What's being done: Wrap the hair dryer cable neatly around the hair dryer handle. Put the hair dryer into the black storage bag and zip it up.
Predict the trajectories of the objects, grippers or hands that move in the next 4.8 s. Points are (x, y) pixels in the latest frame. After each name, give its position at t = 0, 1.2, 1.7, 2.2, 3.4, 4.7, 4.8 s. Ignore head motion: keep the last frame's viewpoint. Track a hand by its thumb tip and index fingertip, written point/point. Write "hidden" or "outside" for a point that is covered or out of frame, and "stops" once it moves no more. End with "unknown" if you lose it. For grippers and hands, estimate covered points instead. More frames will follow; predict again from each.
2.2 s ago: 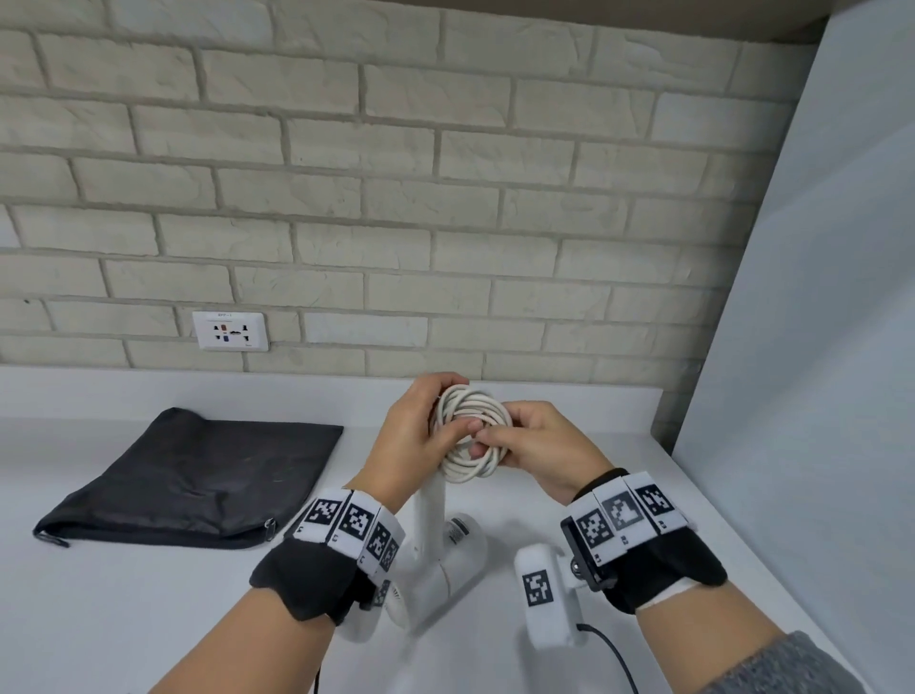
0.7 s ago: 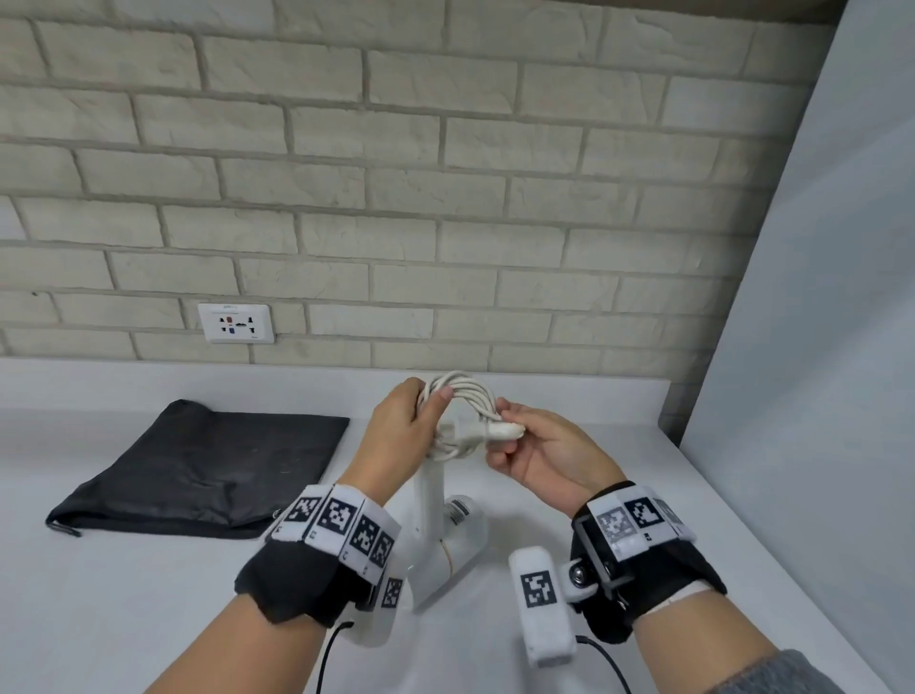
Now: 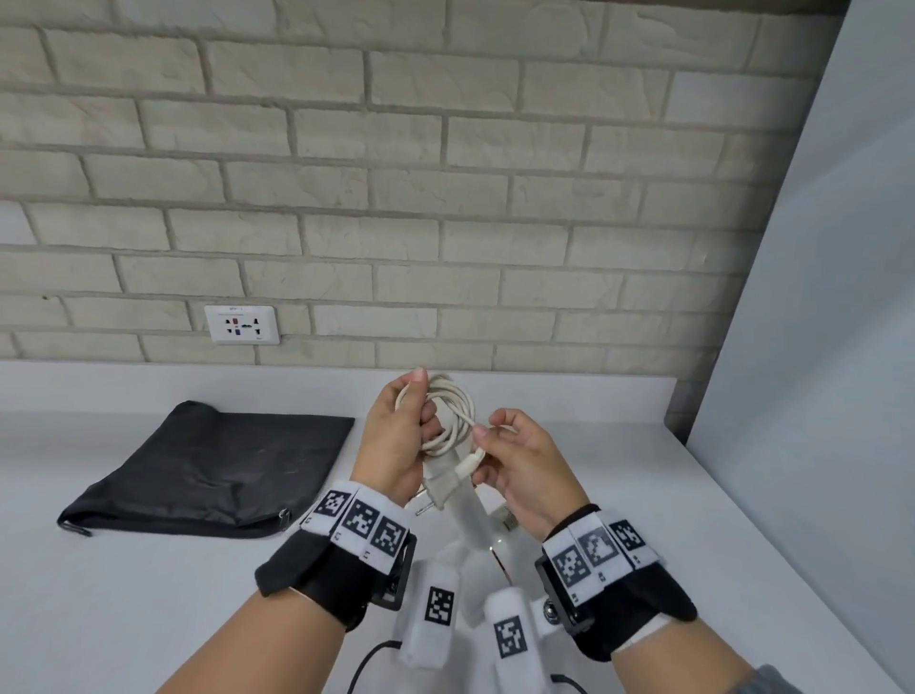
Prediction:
white hair dryer with coiled cable: (472, 518) (441, 515) (448, 510) (422, 511) (486, 552) (536, 512) (536, 512)
black zippered storage bag: (217, 472) (217, 472) (217, 472) (217, 472) (217, 472) (305, 544) (309, 540)
left hand: (421, 369)/(428, 380) (427, 361)/(453, 366) (442, 368)/(459, 362) (439, 377)/(443, 360) (314, 499)/(322, 488) (340, 584)/(348, 586) (336, 567)/(346, 569)
right hand: (474, 429)/(485, 426) (469, 414)/(484, 412) (472, 410)/(466, 407) (423, 514)/(441, 480) (499, 536)/(463, 517) (426, 522)/(412, 514) (445, 510)/(428, 506)

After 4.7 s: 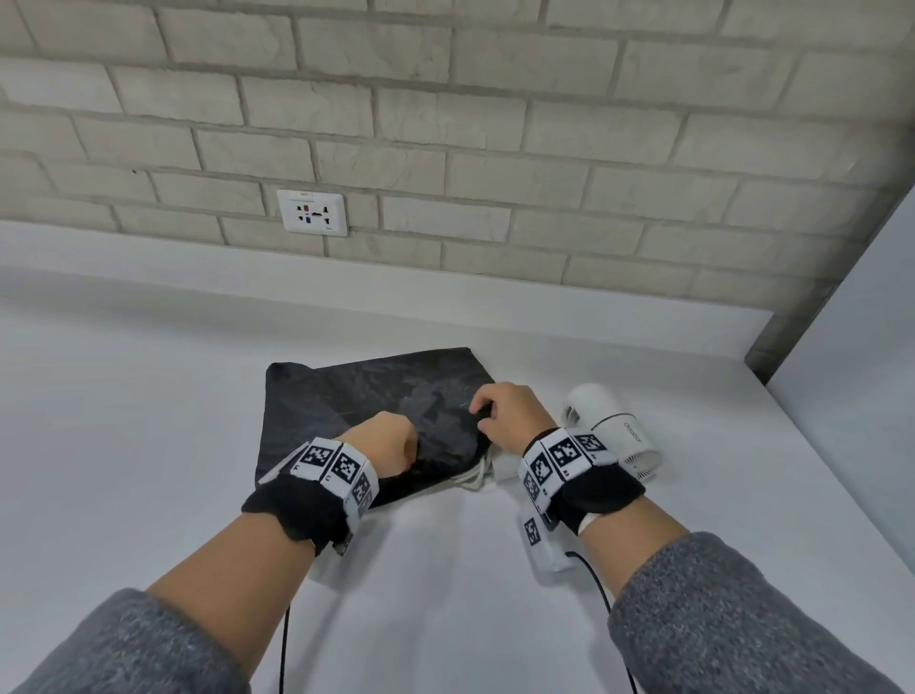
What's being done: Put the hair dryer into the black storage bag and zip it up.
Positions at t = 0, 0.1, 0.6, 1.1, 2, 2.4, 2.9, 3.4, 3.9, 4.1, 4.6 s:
white hair dryer with coiled cable: (600, 425) (600, 425) (600, 425) (600, 425) (511, 413) (453, 437) (418, 430) (433, 415) (424, 407) (445, 430) (562, 479)
black zippered storage bag: (375, 415) (378, 412) (404, 416) (356, 392) (404, 401) (437, 467) (461, 404) (467, 403) (468, 387) (480, 399) (487, 438)
left hand: (401, 459)/(407, 462) (398, 444)/(406, 448) (408, 436)/(429, 415) (276, 380)/(259, 351) (332, 411)/(366, 340) (409, 407)/(424, 362) (423, 373)/(403, 349) (338, 389)/(349, 351) (369, 394)/(384, 373) (362, 431)/(385, 422) (385, 494)/(397, 490)
right hand: (485, 417)/(472, 408) (505, 408)/(488, 403) (508, 361)/(523, 382) (489, 450)/(468, 395) (483, 384)/(481, 309) (411, 408)/(391, 337) (408, 449)/(374, 394) (446, 432)/(402, 392) (430, 415)/(425, 388) (456, 435)/(449, 422) (579, 411)/(580, 425)

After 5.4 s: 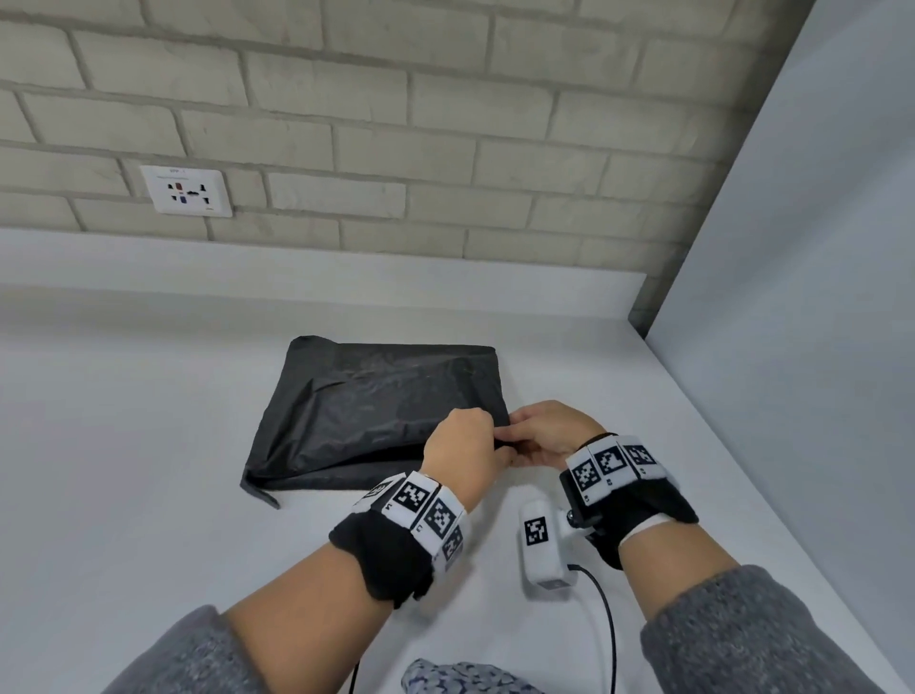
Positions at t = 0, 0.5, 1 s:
black zippered storage bag: (383, 412) (379, 414) (408, 404)
left hand: (513, 448)/(487, 453) (492, 445)/(480, 460) (341, 457)/(323, 464)
right hand: (492, 438)/(496, 440) (492, 436)/(493, 435) (525, 437)/(523, 437)

